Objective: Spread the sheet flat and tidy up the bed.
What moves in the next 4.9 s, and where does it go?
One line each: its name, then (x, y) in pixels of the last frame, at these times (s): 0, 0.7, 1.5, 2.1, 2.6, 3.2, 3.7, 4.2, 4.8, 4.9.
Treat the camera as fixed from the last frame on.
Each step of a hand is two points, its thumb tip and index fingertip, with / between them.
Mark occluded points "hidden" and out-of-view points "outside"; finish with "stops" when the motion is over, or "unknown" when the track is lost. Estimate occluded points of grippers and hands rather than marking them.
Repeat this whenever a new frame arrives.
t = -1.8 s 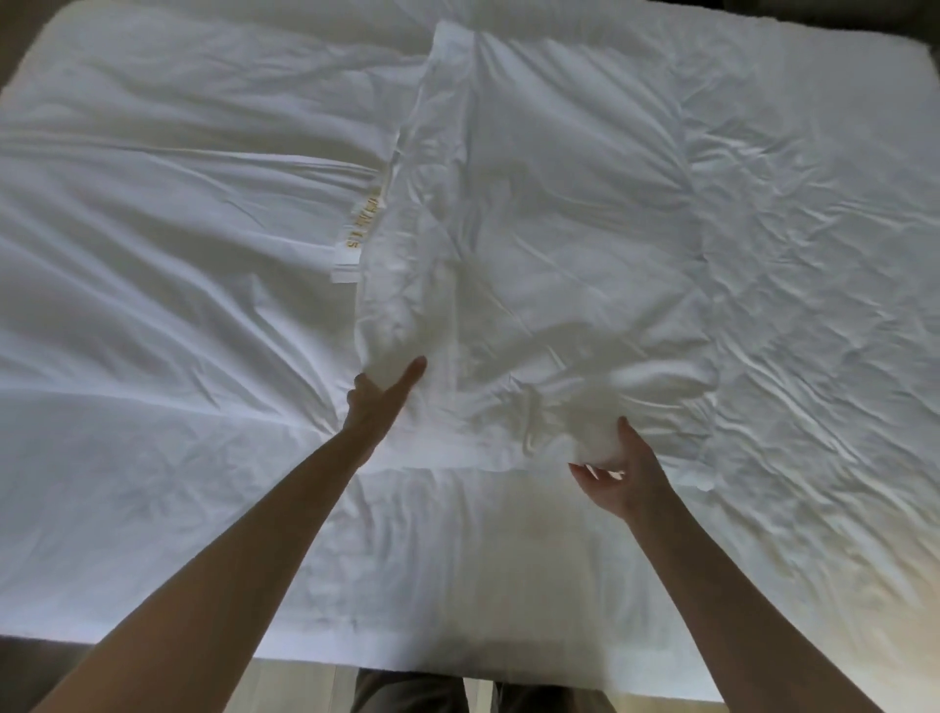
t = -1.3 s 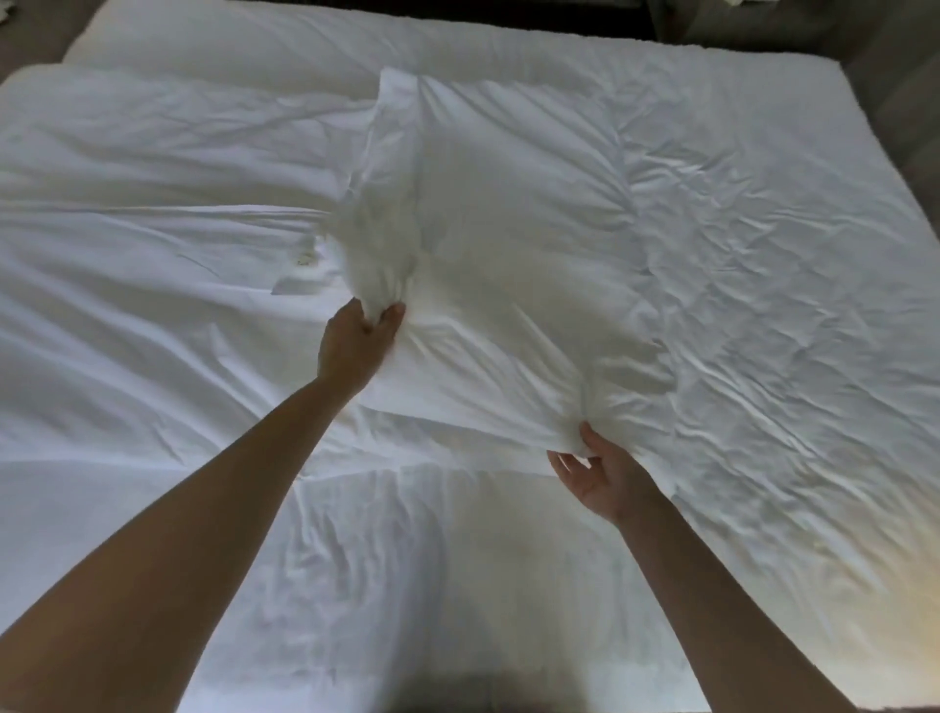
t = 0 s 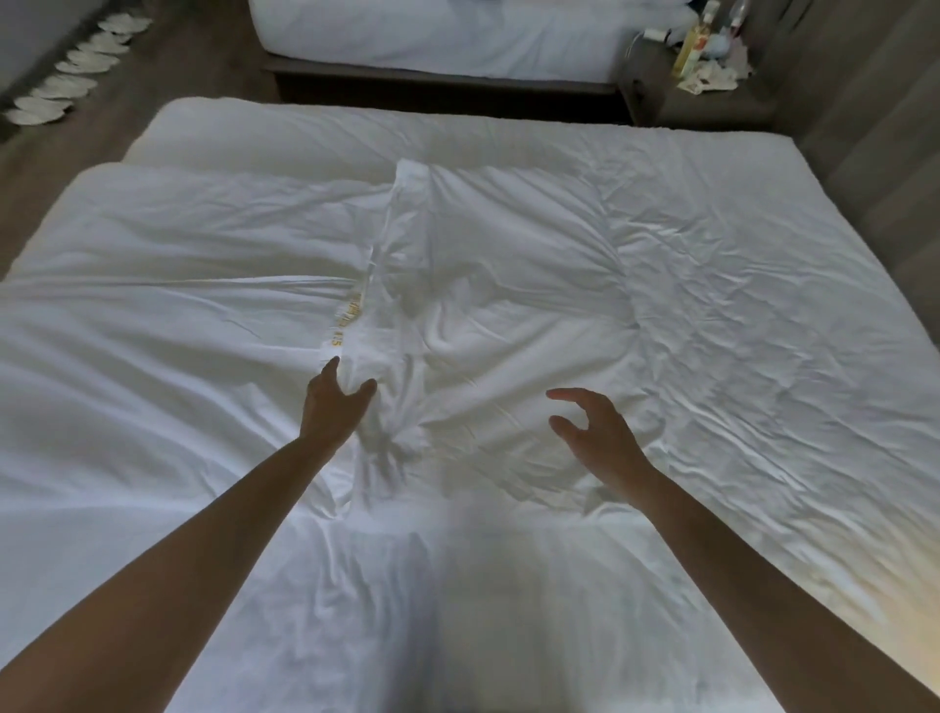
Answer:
white duvet: (374, 316) (378, 293) (397, 291) (303, 264) (232, 292) (216, 309) (243, 310) (290, 322) (280, 312) (279, 310)
left hand: (373, 379)/(333, 357) (401, 303)/(345, 296) (428, 314)/(399, 304) (330, 230)/(306, 209) (273, 347)/(236, 322) (199, 392)/(204, 377) (325, 418)/(344, 379) (358, 392)/(350, 354) (365, 315)/(343, 289) (366, 304)/(346, 283)
right hand: (553, 417)/(545, 391) (481, 370)/(490, 325) (474, 361)/(486, 323) (400, 291)/(416, 254) (373, 371)/(389, 335) (382, 427)/(395, 391) (388, 412)/(383, 376) (502, 399)/(512, 370) (498, 337)/(523, 309) (493, 333)/(511, 305)

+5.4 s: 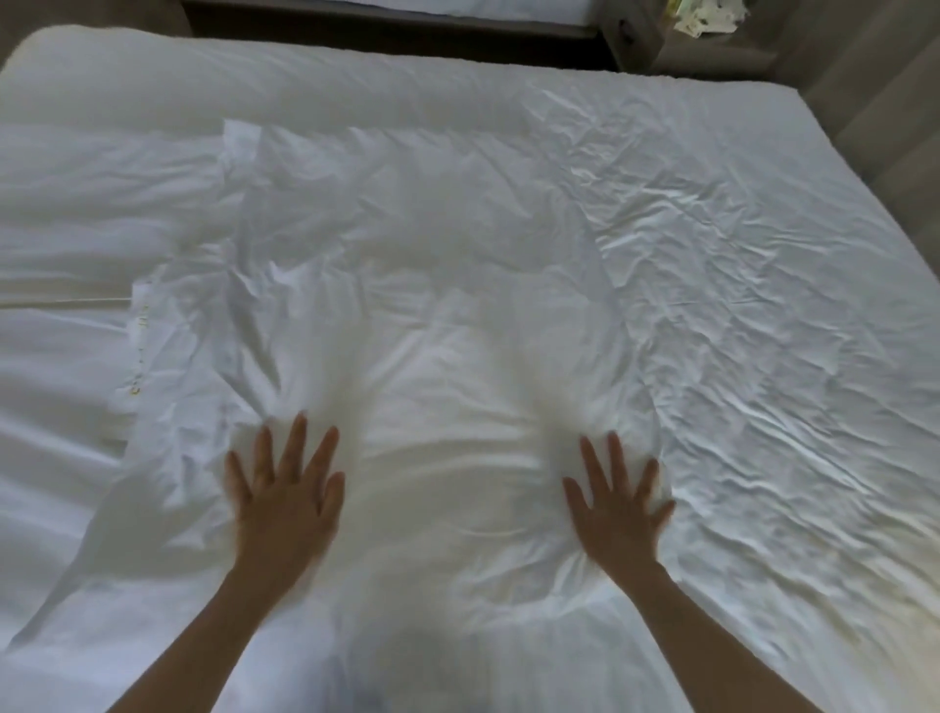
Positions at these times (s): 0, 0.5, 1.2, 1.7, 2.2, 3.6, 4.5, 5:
white duvet: (235, 353) (236, 331) (236, 331) (236, 331) (236, 331) (236, 331) (236, 331) (254, 389)
left hand: (338, 478)/(329, 435) (264, 596)/(264, 512) unknown
right hand: (567, 481)/(589, 440) (542, 600)/(557, 524) unknown

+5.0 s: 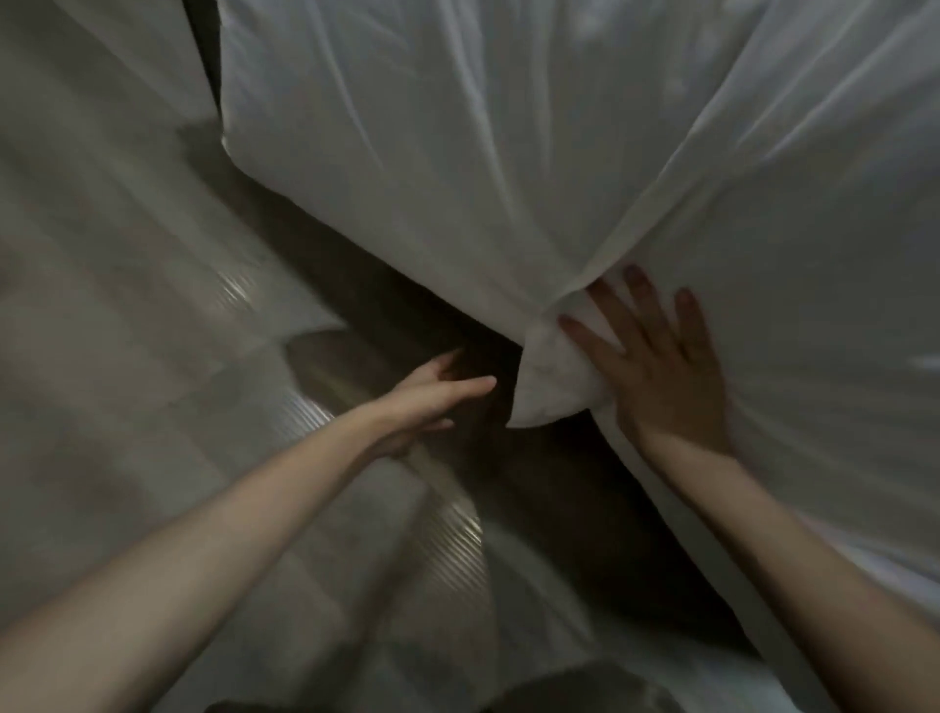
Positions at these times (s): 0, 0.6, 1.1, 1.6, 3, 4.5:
white duvet: (676, 191) (699, 179) (708, 170) (715, 171) (878, 71) hidden
left hand: (494, 377)/(460, 348) (536, 327)/(534, 321) (517, 340)/(533, 303) (526, 357)/(513, 347) (459, 447)/(453, 349) unknown
right hand: (621, 336)/(576, 303) (612, 372)/(584, 332) (612, 308)/(600, 281) (643, 296)/(623, 254) (690, 288)/(687, 294) unknown

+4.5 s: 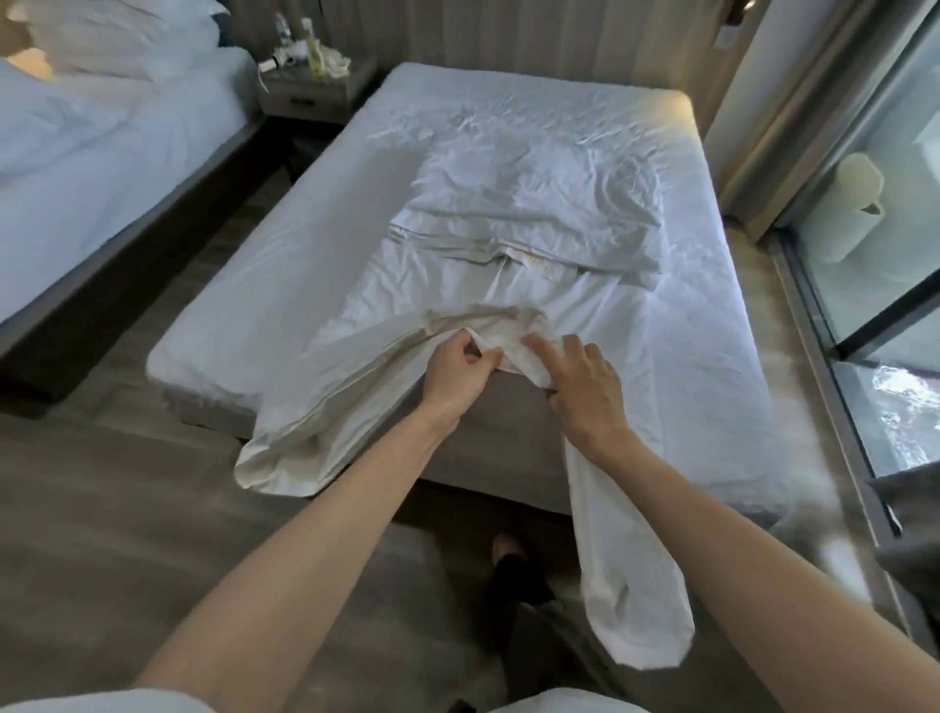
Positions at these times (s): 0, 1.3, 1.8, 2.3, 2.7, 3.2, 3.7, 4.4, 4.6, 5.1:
white duvet: (499, 279) (517, 237) (517, 237) (499, 221) (509, 223) (522, 230) (519, 224) (529, 231) (527, 237) (523, 249)
left hand: (498, 347)/(492, 357) (466, 220)/(469, 207) (418, 236)/(391, 218) (403, 205)/(388, 211) (455, 222)/(451, 202) (513, 243)/(509, 230) (492, 233)/(504, 217) (508, 213)/(503, 222) (512, 221)/(509, 227) (543, 280)/(541, 266)
right hand: (562, 385)/(532, 338) (540, 237)/(534, 212) (497, 253)/(520, 218) (502, 224)/(524, 222) (523, 234)/(552, 200) (536, 240)/(552, 226) (505, 251)/(516, 259) (610, 227)/(613, 238) (616, 240)/(618, 243) (564, 279)/(574, 259)

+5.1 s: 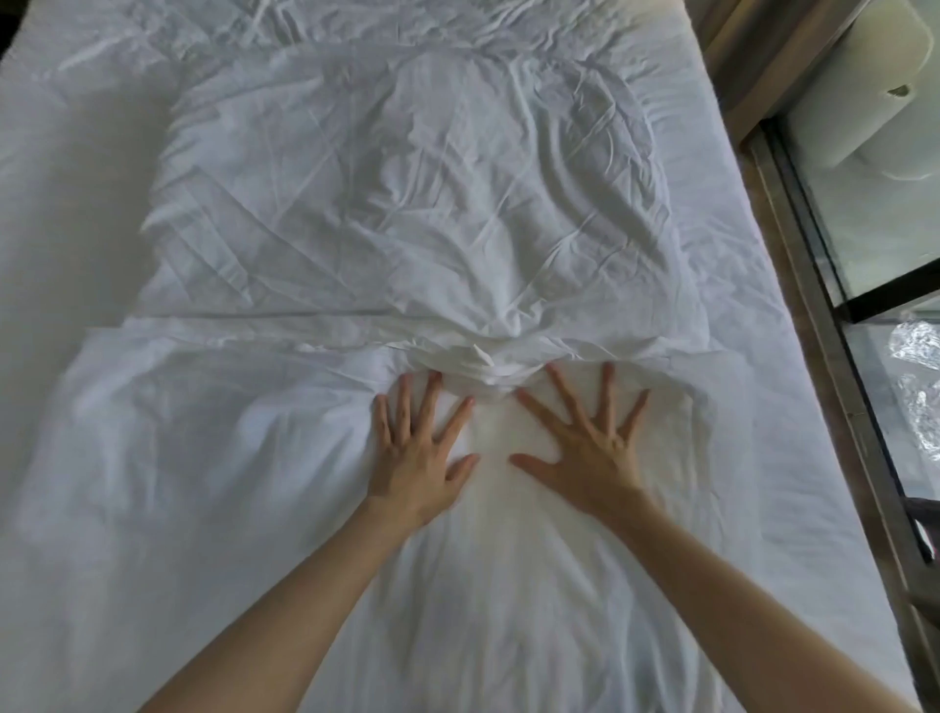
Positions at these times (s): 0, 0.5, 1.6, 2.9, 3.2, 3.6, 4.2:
left hand: (471, 460)/(462, 407) (468, 427)/(466, 377) unknown
right hand: (515, 459)/(526, 392) (593, 434)/(611, 371) unknown

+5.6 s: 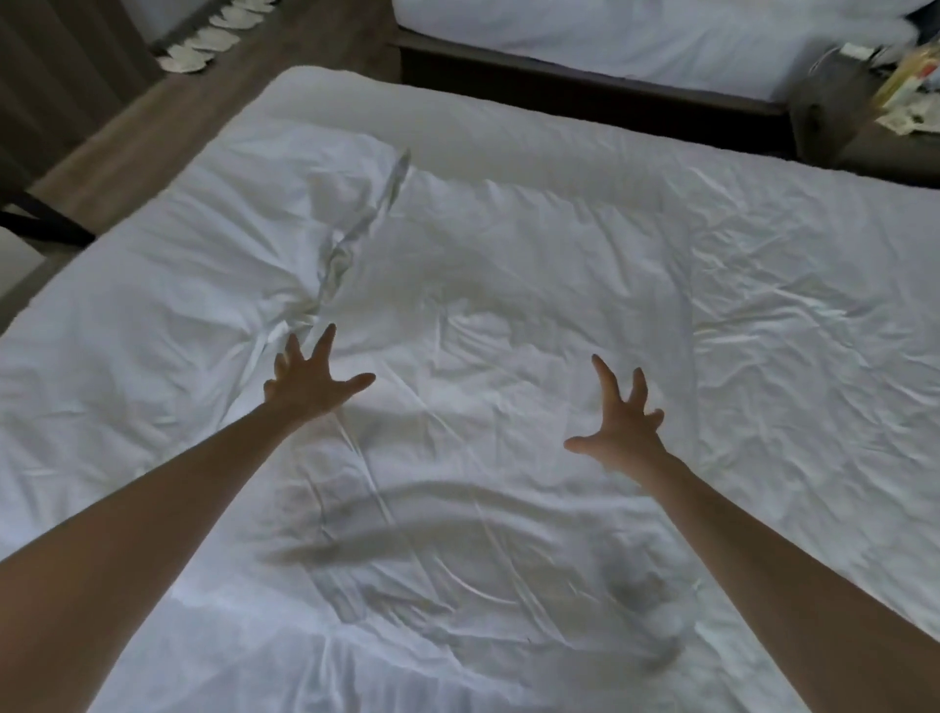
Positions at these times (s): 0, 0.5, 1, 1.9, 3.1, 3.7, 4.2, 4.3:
white duvet: (331, 323) (332, 319) (347, 325) (388, 330) (421, 326) (395, 328) (368, 368) (363, 370)
left hand: (374, 374)/(329, 322) (399, 343)/(318, 300) (410, 331)/(351, 329) (421, 341)/(401, 318) (488, 320)/(459, 322) (424, 333)/(383, 301) (396, 486)/(318, 436) (377, 503)/(287, 470)
right hand: (571, 445)/(594, 357) (560, 444)/(596, 383) (593, 426)/(594, 417) (664, 416)/(667, 398) (757, 404)/(748, 390) (666, 464)/(661, 408) (613, 700)/(605, 554) (632, 687)/(618, 571)

